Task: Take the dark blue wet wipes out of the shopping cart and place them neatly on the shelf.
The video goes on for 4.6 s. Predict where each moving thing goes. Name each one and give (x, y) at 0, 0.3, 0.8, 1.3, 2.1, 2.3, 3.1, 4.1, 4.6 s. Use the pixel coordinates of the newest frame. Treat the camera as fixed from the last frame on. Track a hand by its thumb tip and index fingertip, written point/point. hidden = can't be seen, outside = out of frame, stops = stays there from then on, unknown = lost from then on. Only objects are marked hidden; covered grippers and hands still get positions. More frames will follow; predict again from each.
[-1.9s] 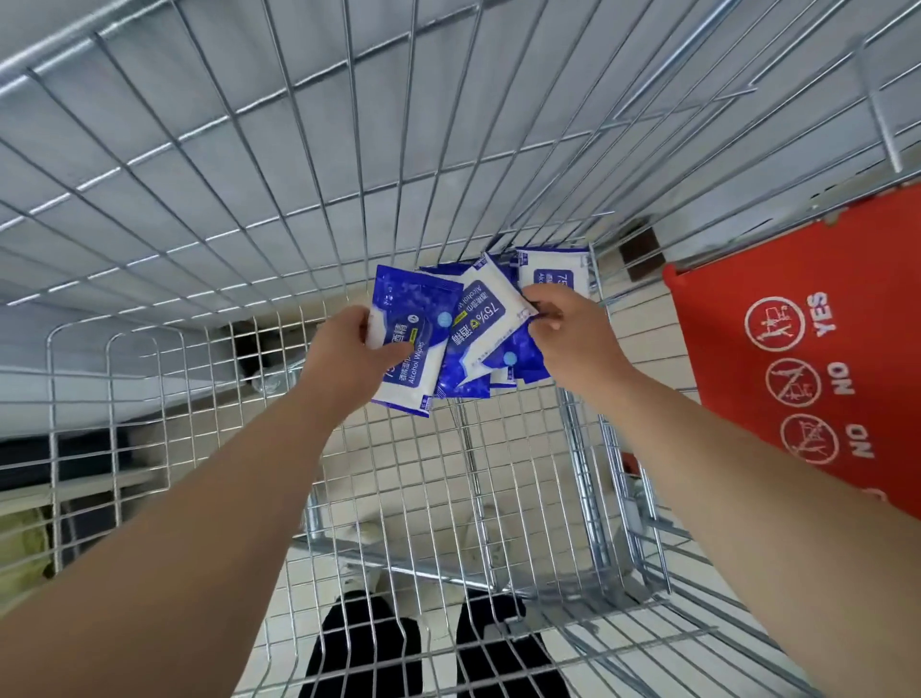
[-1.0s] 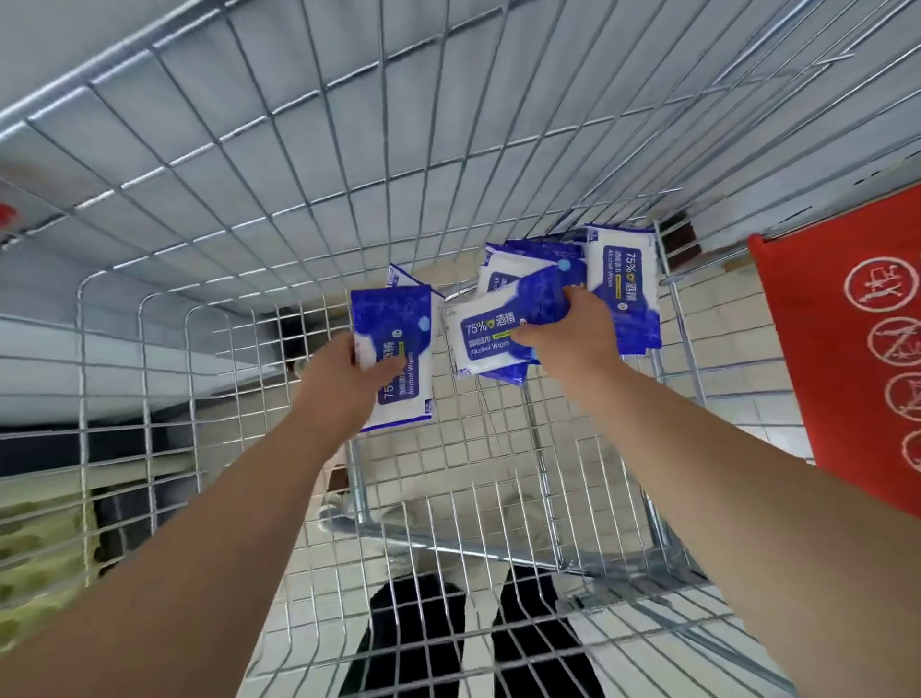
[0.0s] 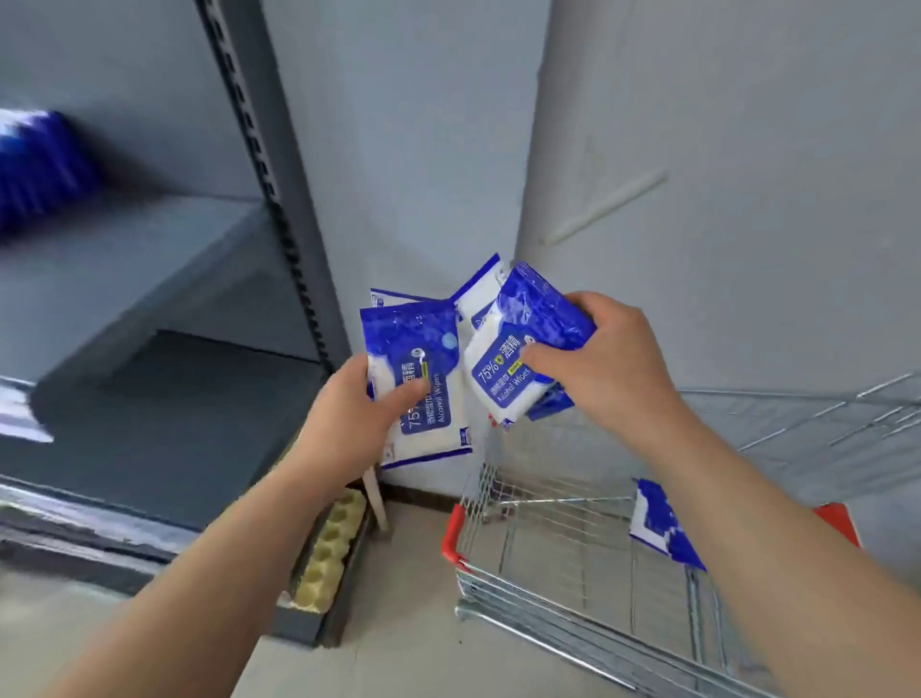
bunch of dark blue wet wipe packs: (417, 377) (45, 297) outside outside outside outside outside outside outside
bunch of dark blue wet wipe packs: (521, 345) (135, 215) outside outside outside outside outside outside outside
left hand: (425, 376)/(413, 369) (37, 294)/(53, 280) outside outside outside outside outside outside outside
right hand: (528, 352)/(534, 322) (166, 223)/(169, 188) outside/(4, 199) outside outside outside outside/(81, 184) outside outside

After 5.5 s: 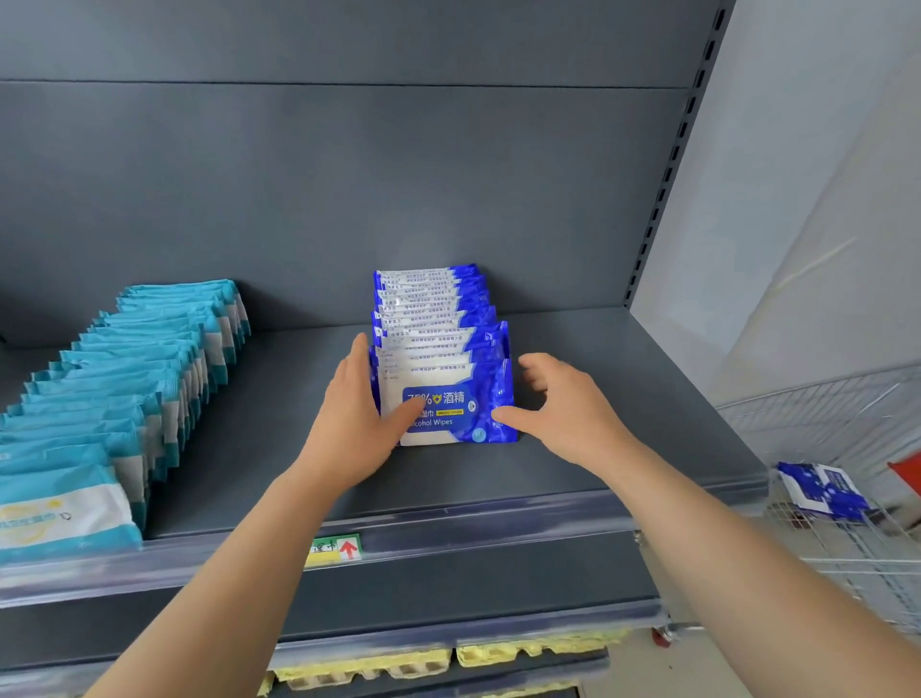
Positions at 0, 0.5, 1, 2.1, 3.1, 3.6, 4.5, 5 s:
bunch of dark blue wet wipe packs: (446, 403) (450, 459) stops
bunch of dark blue wet wipe packs: hidden hidden hidden (815, 481) (809, 491) (781, 489) (781, 480) (861, 439)
bunch of dark blue wet wipe packs: hidden hidden hidden (845, 481) (837, 481) (838, 490) (827, 474) (900, 420)
left hand: (425, 398)/(392, 349) (665, 402)/(655, 368) outside (808, 478)/(794, 476) (802, 493)/(794, 489) (779, 497)/(769, 492) (779, 485)/(764, 476) (844, 436)/(838, 429)
right hand: (495, 412)/(516, 363) (716, 400)/(715, 366) outside (856, 492)/(848, 485) (832, 497)/(821, 491) (831, 495)/(843, 483) (828, 481)/(831, 479) (898, 430)/(896, 424)

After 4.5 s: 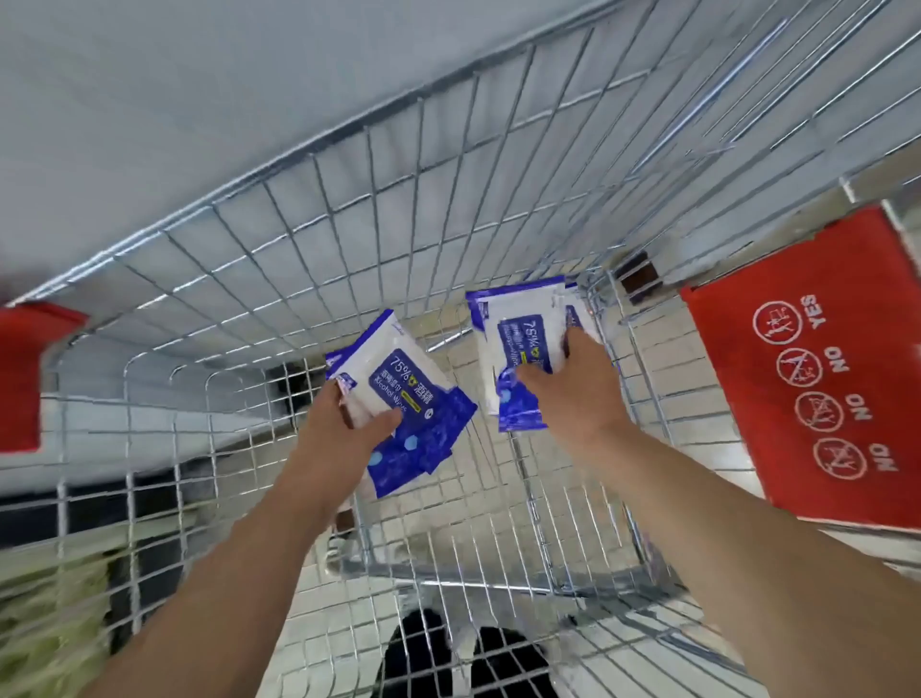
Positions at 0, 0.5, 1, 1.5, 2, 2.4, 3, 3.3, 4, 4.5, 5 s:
right hand: (524, 367)/(535, 358) outside/(438, 660) unknown

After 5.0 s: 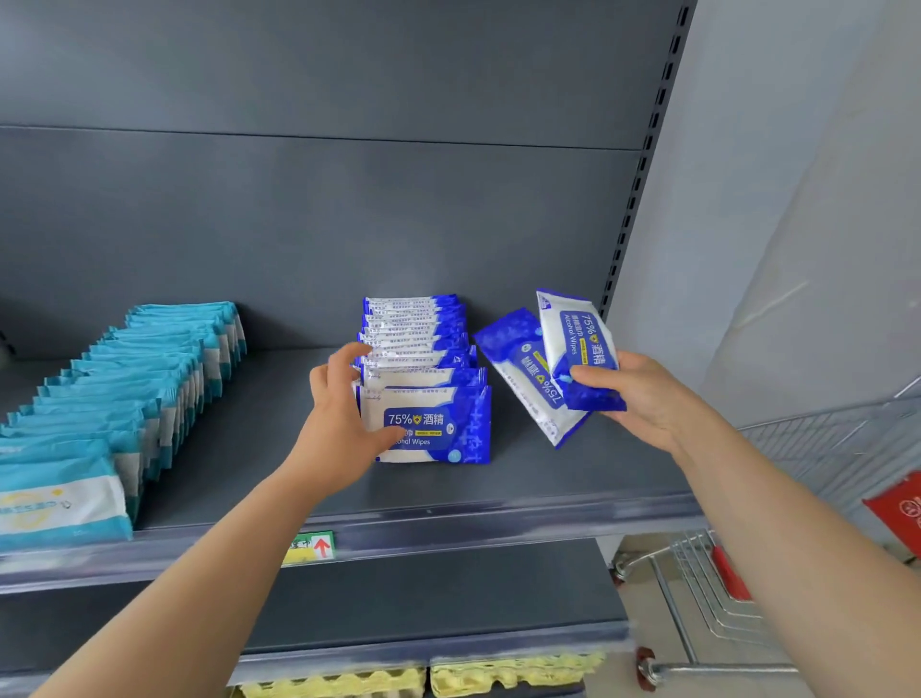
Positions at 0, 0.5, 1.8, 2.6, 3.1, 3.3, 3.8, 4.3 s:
bunch of dark blue wet wipe packs: (427, 423) (410, 435) hidden hidden hidden hidden hidden hidden
bunch of dark blue wet wipe packs: (558, 363) (483, 395) (409, 453) (408, 466) stops
left hand: (400, 423)/(373, 355) (407, 431)/(407, 422) (401, 448)/(361, 366) (403, 483)/(366, 350) (403, 477)/(379, 396) (402, 472)/(376, 378) (393, 477)/(366, 371) (390, 469)/(371, 386)
right hand: (568, 376)/(562, 360) (489, 405)/(496, 392) (434, 458)/(456, 350) (423, 465)/(442, 359) (436, 480)/(457, 357) (432, 465)/(465, 363) (429, 472)/(447, 356) (440, 483)/(449, 375)

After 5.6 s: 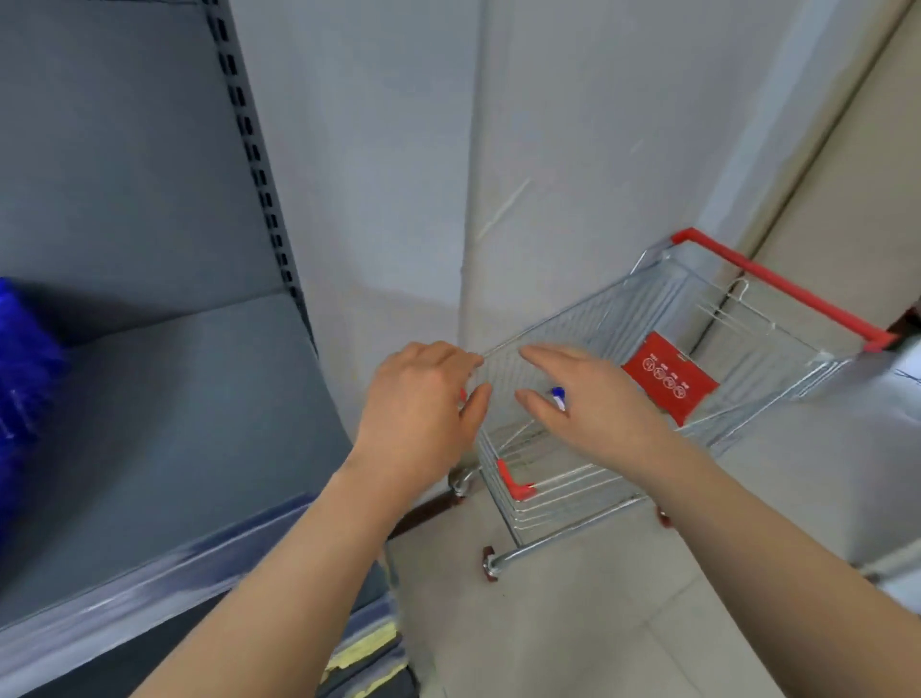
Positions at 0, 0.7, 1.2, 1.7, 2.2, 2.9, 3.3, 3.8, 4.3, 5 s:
dark blue wet wipe pack: (572, 403) (572, 403) (572, 403) (564, 406) (552, 393) (548, 349) (450, 384) outside outside outside
dark blue wet wipe pack: (596, 402) (596, 402) (596, 402) (591, 402) (586, 390) (585, 323) (517, 301) (70, 477) outside outside
left hand: (485, 386)/(475, 375) (597, 354)/(589, 354) (579, 394)/(563, 393) (567, 411)/(561, 409) (551, 400)/(548, 392) (539, 347)/(534, 349) (416, 380)/(414, 385) outside outside outside
right hand: (519, 391)/(519, 345) (649, 347)/(647, 339) (613, 390)/(611, 386) (591, 403)/(591, 396) (584, 389)/(587, 390) (596, 329)/(591, 325) (528, 310)/(510, 295) (107, 488)/(67, 463) outside outside

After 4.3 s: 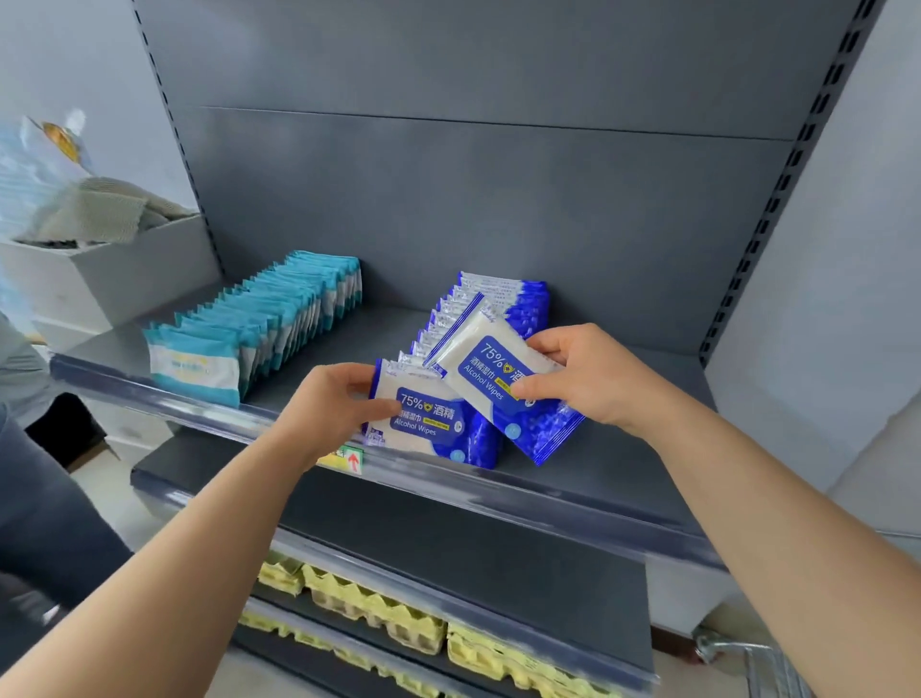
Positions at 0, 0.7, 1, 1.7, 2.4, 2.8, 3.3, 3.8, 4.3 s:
dark blue wet wipe pack: (422, 413) (389, 404) (397, 386) hidden hidden hidden hidden hidden hidden
dark blue wet wipe pack: (505, 379) (447, 425) (449, 403) (435, 425) stops
left hand: (400, 405)/(399, 388) (387, 393)/(396, 392) (400, 370)/(406, 371) (406, 417)/(413, 363) (409, 348)/(410, 336) (436, 311)/(441, 324) (448, 299)/(443, 316) (442, 297)/(441, 293) (400, 422)/(417, 355)
right hand: (511, 393)/(503, 369) (452, 428)/(466, 397) (450, 404)/(472, 376) (474, 398)/(495, 370) (489, 357)/(541, 346) (496, 324)/(514, 324) (513, 305)/(552, 301) (498, 309)/(526, 304) (432, 433)/(459, 360)

